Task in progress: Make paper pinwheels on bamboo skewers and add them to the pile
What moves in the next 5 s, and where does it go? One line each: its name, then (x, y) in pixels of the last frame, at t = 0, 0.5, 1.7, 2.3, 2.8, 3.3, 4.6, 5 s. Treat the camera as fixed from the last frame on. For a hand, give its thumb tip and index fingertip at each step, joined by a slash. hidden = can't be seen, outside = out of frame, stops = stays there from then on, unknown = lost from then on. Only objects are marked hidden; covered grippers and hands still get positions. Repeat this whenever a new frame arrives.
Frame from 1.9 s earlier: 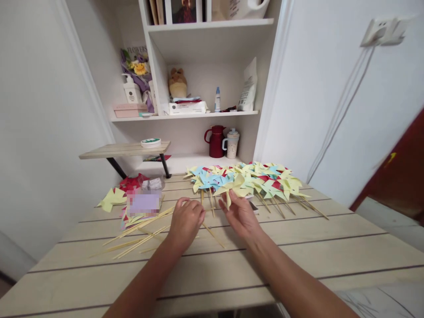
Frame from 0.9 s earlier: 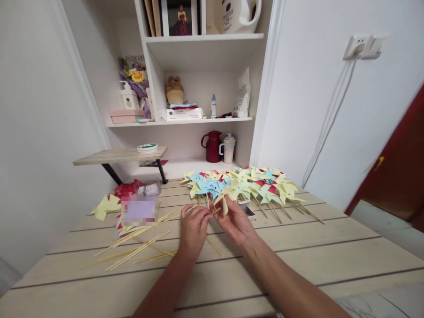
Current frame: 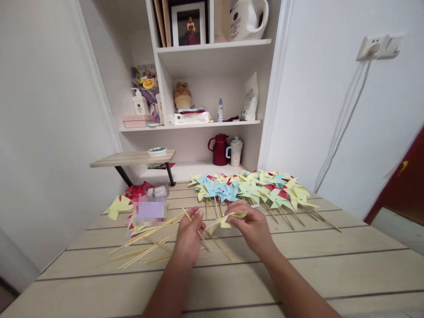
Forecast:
yellow paper pinwheel: (224, 221) (231, 215) (221, 231) (224, 229) stops
bamboo skewer: (195, 230) (188, 225) (209, 213) (217, 222) (218, 221) stops
left hand: (204, 211)/(198, 209) (184, 203)/(189, 209) (211, 215)/(214, 225) (214, 220)/(220, 227) (216, 221)/(221, 225) (217, 224)/(224, 225) (215, 224)/(222, 220) (216, 224)/(222, 220)
right hand: (226, 217)/(227, 217) (231, 212)/(236, 210) (226, 224)/(221, 225) (228, 223)/(225, 223) (227, 223)/(225, 225) (230, 223)/(228, 224) stops

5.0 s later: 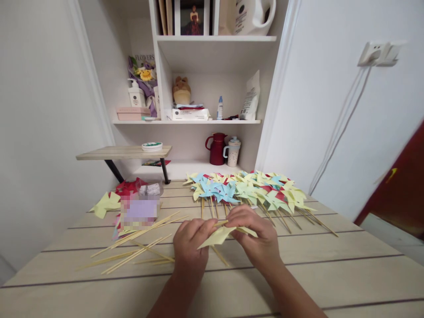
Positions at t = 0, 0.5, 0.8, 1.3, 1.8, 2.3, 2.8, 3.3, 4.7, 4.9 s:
yellow paper pinwheel: (225, 233) (224, 233) (224, 233) (223, 234) (223, 234) (225, 235) (233, 237) (230, 215) (223, 233) (222, 235)
bamboo skewer: (218, 223) (215, 222) (216, 222) (216, 224) (217, 225) (216, 226) (209, 220) (203, 215) (218, 221) (218, 221)
left hand: (212, 227)/(219, 222) (209, 226)/(212, 219) (210, 226)/(214, 222) (214, 226)/(217, 222) (214, 227)/(216, 221) (214, 228)/(216, 223) (217, 237)/(223, 230) (201, 220)/(206, 214) (214, 227)/(218, 220) (213, 226)/(218, 221)
right hand: (228, 228)/(227, 229) (227, 228)/(226, 229) (226, 228)/(226, 229) (226, 229)/(225, 230) (226, 229)/(225, 229) (228, 228)/(225, 230) (232, 224)/(230, 227) (232, 212)/(232, 210) (230, 223)/(227, 226) (228, 226)/(226, 228)

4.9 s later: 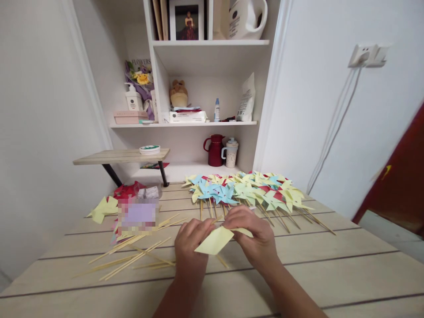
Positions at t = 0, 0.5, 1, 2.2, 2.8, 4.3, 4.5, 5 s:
yellow paper pinwheel: (221, 237) (222, 236) (222, 236) (219, 239) (220, 240) (224, 239) (222, 231) (204, 212)
bamboo skewer: (217, 223) (218, 223) (219, 224) (217, 224) (217, 226) (215, 229) (210, 231) (199, 233)
left hand: (212, 228)/(216, 223) (211, 229)/(216, 222) (211, 231)/(218, 223) (213, 231)/(215, 224) (214, 232)/(215, 224) (208, 234)/(213, 226) (206, 230)/(213, 224) (204, 221)/(204, 228)
right hand: (226, 227)/(224, 230) (226, 228)/(225, 229) (227, 226)/(225, 228) (225, 229)/(224, 231) (224, 228)/(222, 231) (226, 226)/(224, 228) (224, 221)/(223, 225) (232, 204)/(229, 197)

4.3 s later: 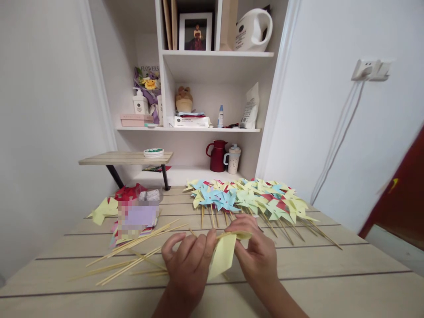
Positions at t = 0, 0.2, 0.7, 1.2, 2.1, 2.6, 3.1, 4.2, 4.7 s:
yellow paper pinwheel: (227, 247) (225, 239) (206, 218) (186, 211) (207, 209) (201, 213) (204, 211) (199, 211) (199, 203)
bamboo skewer: (217, 237) (212, 238) (201, 240) (191, 241) (213, 241) (208, 248) (209, 246) (207, 245) (206, 234)
left hand: (211, 241)/(216, 233) (209, 236)/(215, 231) (205, 227)/(206, 235) (195, 217)/(191, 220) (189, 222)/(194, 216) (193, 220)/(191, 210) (185, 219)/(176, 205) (209, 227)/(208, 232) (202, 221)/(197, 219)
right hand: (229, 234)/(227, 236) (227, 228)/(226, 232) (235, 211)/(232, 203) (201, 242)/(198, 245) (208, 239)/(213, 252) (205, 249)/(209, 264) (203, 244)/(212, 259) (202, 252)/(207, 257) (204, 245)/(212, 257)

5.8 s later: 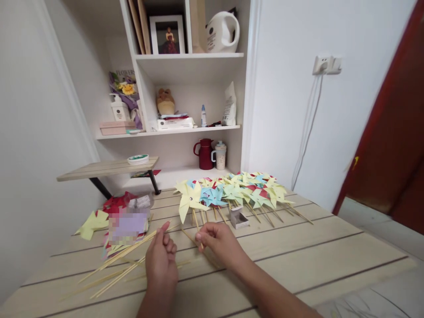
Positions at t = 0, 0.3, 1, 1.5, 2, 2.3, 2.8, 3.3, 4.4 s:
yellow paper pinwheel: (189, 198) (196, 193) (267, 179) (281, 183) (304, 187) (304, 190) (311, 194) (296, 191) (282, 191)
bamboo skewer: (197, 225) (203, 218) (277, 196) (297, 201) (320, 203) (319, 205) (327, 207) (313, 200) (304, 200)
left hand: (163, 227)/(168, 224) (165, 229)/(169, 227) (174, 229)/(178, 226) (176, 229)/(181, 226) stops
right hand: (195, 236)/(200, 247) (204, 226)/(206, 235) (278, 199)/(281, 209) (298, 206)/(302, 215) (324, 212)/(327, 219) (321, 212)/(326, 219) (336, 215)/(335, 216) (316, 207)/(320, 203) (308, 205)/(313, 203)

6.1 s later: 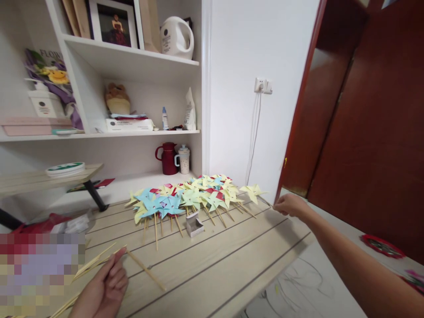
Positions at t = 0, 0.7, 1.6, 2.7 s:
yellow paper pinwheel: hidden (240, 186) (212, 204) (199, 204)
bamboo skewer: hidden (254, 196) (222, 218) (211, 217)

